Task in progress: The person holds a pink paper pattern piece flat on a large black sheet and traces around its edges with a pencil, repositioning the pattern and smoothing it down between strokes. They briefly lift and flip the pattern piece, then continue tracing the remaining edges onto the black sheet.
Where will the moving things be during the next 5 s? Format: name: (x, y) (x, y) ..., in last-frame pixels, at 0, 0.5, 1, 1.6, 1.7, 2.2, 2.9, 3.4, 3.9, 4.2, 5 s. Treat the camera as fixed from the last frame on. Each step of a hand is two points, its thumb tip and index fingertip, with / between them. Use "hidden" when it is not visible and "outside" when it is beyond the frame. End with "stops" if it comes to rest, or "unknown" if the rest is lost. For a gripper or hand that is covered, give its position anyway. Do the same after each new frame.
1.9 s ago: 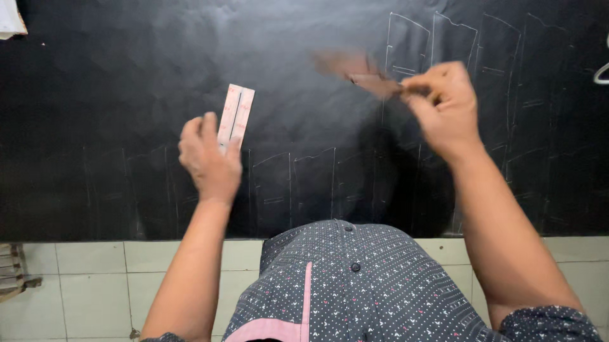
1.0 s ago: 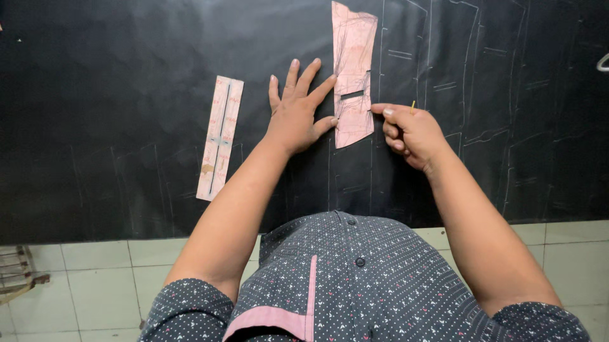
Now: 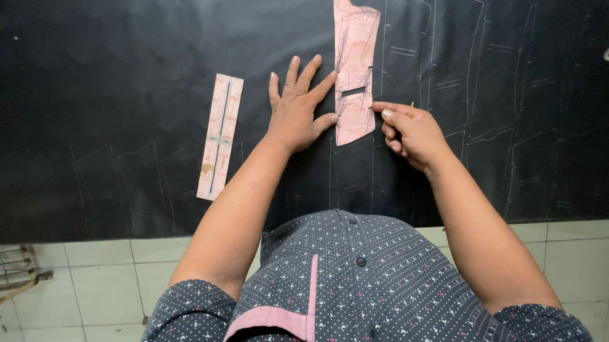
thin golden pencil: (412, 107) (413, 110) (412, 112) (412, 112) (410, 113) (399, 120) (383, 130) hidden hidden hidden (352, 66)
left hand: (336, 121)/(335, 74) (336, 122)/(335, 74) (336, 122)/(336, 75) (336, 123)/(336, 76) (337, 124)/(336, 76) (337, 125)/(335, 77) (339, 122)/(348, 100) (389, 149)/(387, 128) (393, 155)/(402, 133) (388, 150)/(386, 133) (383, 122)/(386, 110)
right hand: (386, 114)/(373, 107) (386, 116)/(374, 108) (386, 117)/(374, 109) (385, 118)/(374, 110) (385, 119)/(374, 110) (385, 123)/(374, 113) (372, 132)/(369, 113) (355, 107)/(354, 101) (334, 131)/(338, 128) (348, 110)/(350, 103) (350, 58)/(354, 57)

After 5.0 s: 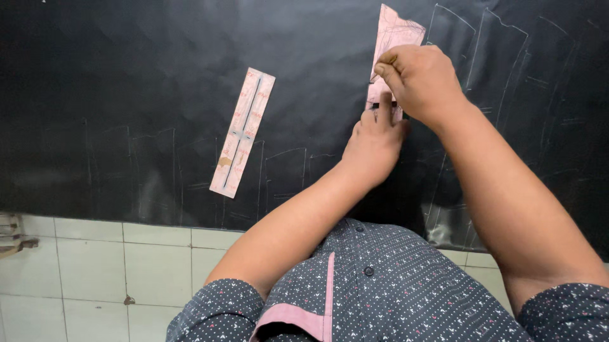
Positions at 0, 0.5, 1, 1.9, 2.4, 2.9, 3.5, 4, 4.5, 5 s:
pink shaped paper pattern piece: (383, 87) (389, 77) (392, 78) (385, 80) (385, 79) (384, 78) (385, 80) stops
thin golden pencil: (377, 76) (385, 16) (411, 14) (417, 85) (417, 93) (413, 127) (409, 153) (378, 159) (398, 106) (412, 103)
left hand: (397, 136)/(402, 125) (389, 125)/(396, 90) (384, 128)/(395, 88) (376, 128)/(393, 90) (372, 130)/(390, 95) (370, 122)/(387, 93) (370, 138)/(387, 93) (372, 139)/(391, 73) (372, 134)/(386, 68) (373, 139)/(386, 70)
right hand: (376, 68)/(380, 68) (383, 4)/(388, 4) outside (423, 81)/(425, 81) (422, 97)/(421, 93) (414, 129)/(413, 125) (406, 154)/(407, 150) (380, 163)/(379, 155) (391, 106)/(390, 102) (400, 105)/(404, 104)

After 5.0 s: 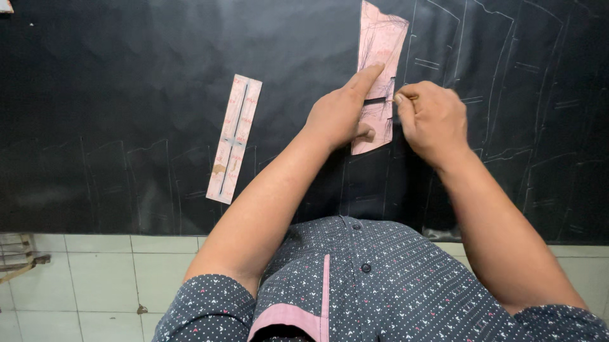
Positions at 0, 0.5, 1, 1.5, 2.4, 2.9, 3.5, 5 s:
pink shaped paper pattern piece: (380, 78) (379, 78) (373, 80) (326, 109) (338, 77) (336, 76) (338, 79) (340, 81)
thin golden pencil: (405, 96) (391, 102) (388, 114) (384, 126) (373, 108) (377, 112) (379, 116) (381, 122)
left hand: (369, 135)/(377, 65) (368, 133)/(378, 64) (371, 138)/(374, 82) (345, 143)/(341, 122) (316, 125)/(318, 79) stops
right hand: (394, 99)/(397, 97) (390, 103)/(390, 99) (398, 103)/(398, 97) (373, 129)/(369, 116) (363, 112)/(359, 100) (370, 123)/(356, 101) (370, 127)/(358, 104) (365, 132)/(360, 106)

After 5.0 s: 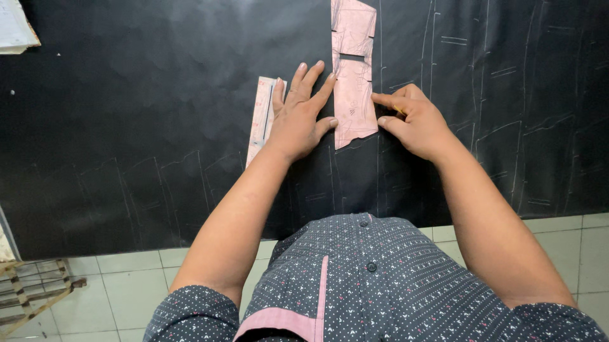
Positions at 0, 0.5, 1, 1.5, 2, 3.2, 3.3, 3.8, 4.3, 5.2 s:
pink shaped paper pattern piece: (353, 73) (352, 74) (353, 73) (355, 72) (362, 71) (362, 75) (363, 76) (366, 77) (365, 77) (360, 75)
thin golden pencil: (399, 109) (399, 113) (399, 114) hidden hidden (346, 32) (349, 32) (348, 1) (376, 7) (394, 46)
right hand: (384, 121)/(375, 96) (386, 120)/(373, 97) (382, 124)/(375, 97) (377, 95)/(371, 87) (334, 133)/(338, 130) (348, 25)/(355, 25) (352, 23)/(356, 23) outside outside (395, 46)/(398, 45)

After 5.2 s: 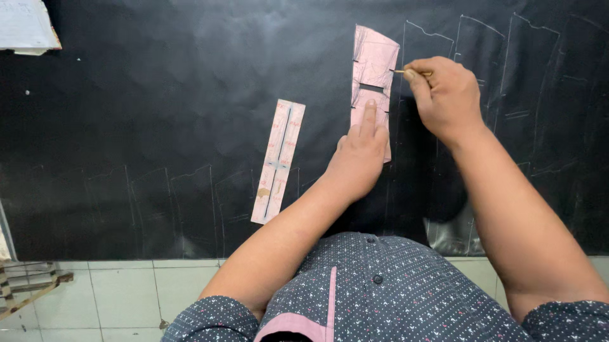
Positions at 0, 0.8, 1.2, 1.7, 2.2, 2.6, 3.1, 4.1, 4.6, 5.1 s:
thin golden pencil: (407, 72) (406, 152) (397, 166) (372, 178) (363, 180) (400, 149) (384, 88) (411, 126) hidden hidden
left hand: (378, 150)/(381, 130) (363, 146)/(372, 132) (360, 153)/(366, 129) (361, 154)/(368, 131) (362, 155)/(371, 131) (363, 157)/(373, 131) (361, 154)/(371, 134) (367, 167)/(374, 149) outside outside
right hand: (408, 72)/(411, 71) (404, 152)/(406, 149) (394, 168)/(396, 164) (366, 182)/(368, 174) (366, 188)/(366, 179) (394, 150)/(394, 143) (383, 87)/(384, 83) (411, 128)/(410, 115) (416, 132)/(417, 118) (410, 130)/(413, 118)

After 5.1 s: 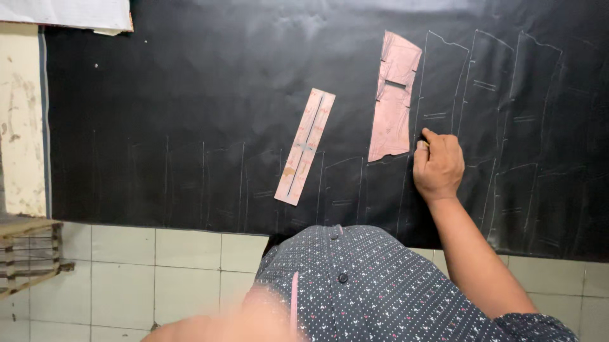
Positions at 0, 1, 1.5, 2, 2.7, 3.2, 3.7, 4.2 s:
pink shaped paper pattern piece: (394, 96) (396, 98) (385, 103) (377, 104) (523, 108) (496, 112) (418, 124) (389, 132)
pink rectangular slotted template strip: (304, 146) (239, 138) (227, 143) stops
left hand: outside/(301, 326) (244, 169)/(226, 152) (228, 175)/(214, 162) (227, 177)/(213, 164) (228, 179)/(215, 164) (227, 179)/(212, 163) (238, 181)/(218, 162) (286, 157)/(277, 135)
right hand: (422, 144)/(424, 132) (376, 143)/(422, 115) (364, 147)/(409, 121) (362, 152)/(399, 127) (499, 140)/(501, 138) (487, 143)/(490, 143) (430, 154)/(430, 149) (418, 114)/(410, 107)

